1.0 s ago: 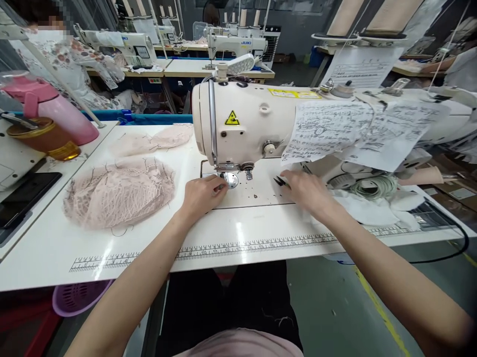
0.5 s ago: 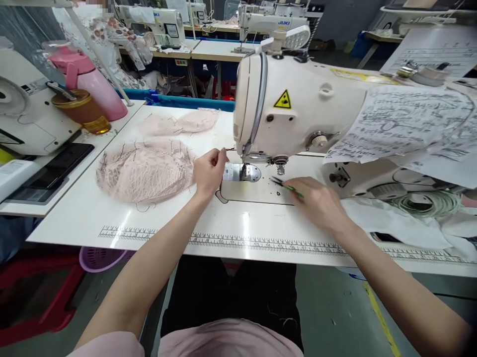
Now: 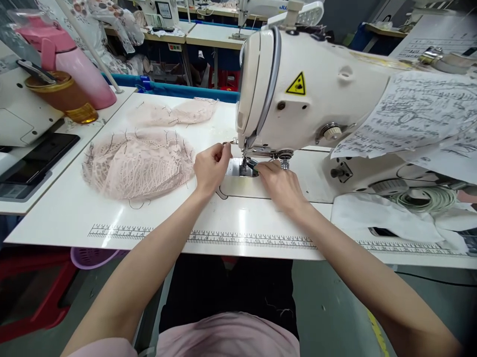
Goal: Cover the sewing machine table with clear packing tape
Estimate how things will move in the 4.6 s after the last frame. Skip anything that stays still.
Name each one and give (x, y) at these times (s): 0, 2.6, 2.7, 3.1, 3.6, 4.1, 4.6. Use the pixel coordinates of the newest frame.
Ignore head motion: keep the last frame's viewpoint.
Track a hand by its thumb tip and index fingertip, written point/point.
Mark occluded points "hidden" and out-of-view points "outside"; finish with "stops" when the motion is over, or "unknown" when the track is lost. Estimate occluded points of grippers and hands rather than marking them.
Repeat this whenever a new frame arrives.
left hand: (229, 143)/(230, 161) (233, 139)/(232, 159) (233, 140)/(232, 159) (232, 140)/(230, 159) (215, 139)/(222, 157) (216, 153)/(221, 144) (221, 235)/(223, 210)

